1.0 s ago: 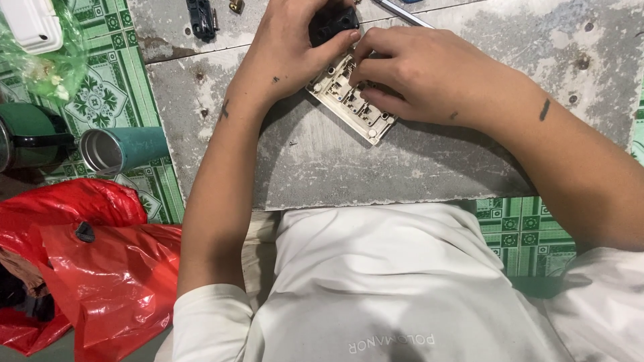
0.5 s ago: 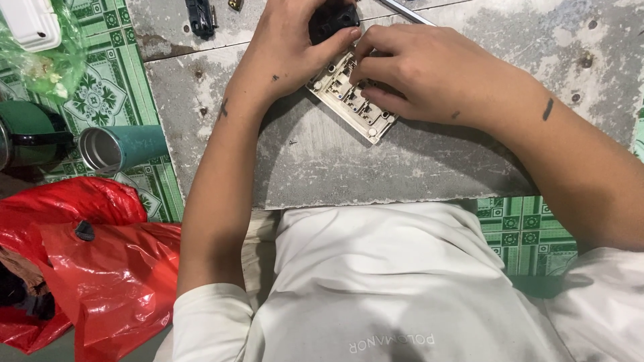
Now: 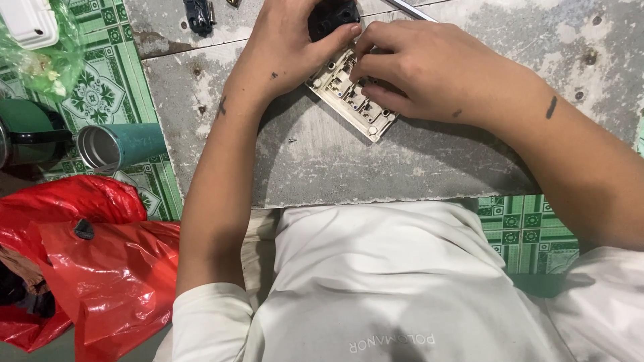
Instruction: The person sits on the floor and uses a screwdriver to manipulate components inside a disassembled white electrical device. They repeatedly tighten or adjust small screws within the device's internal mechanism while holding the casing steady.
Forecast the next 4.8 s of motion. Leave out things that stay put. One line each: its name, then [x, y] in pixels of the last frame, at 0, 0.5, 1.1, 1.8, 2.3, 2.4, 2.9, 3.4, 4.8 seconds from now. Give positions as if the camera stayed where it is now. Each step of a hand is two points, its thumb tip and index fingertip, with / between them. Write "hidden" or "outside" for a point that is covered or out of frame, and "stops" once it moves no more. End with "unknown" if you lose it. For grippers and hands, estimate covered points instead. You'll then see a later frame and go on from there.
left hand: [351, 34]/outside [351, 34]/[339, 2] [353, 31]/[339, 8] [355, 28]/[334, 14] [355, 22]/[334, 25] [354, 23]/[333, 24] [355, 22]/[331, 27] [354, 22]/[330, 28] [349, 23]/[331, 34]

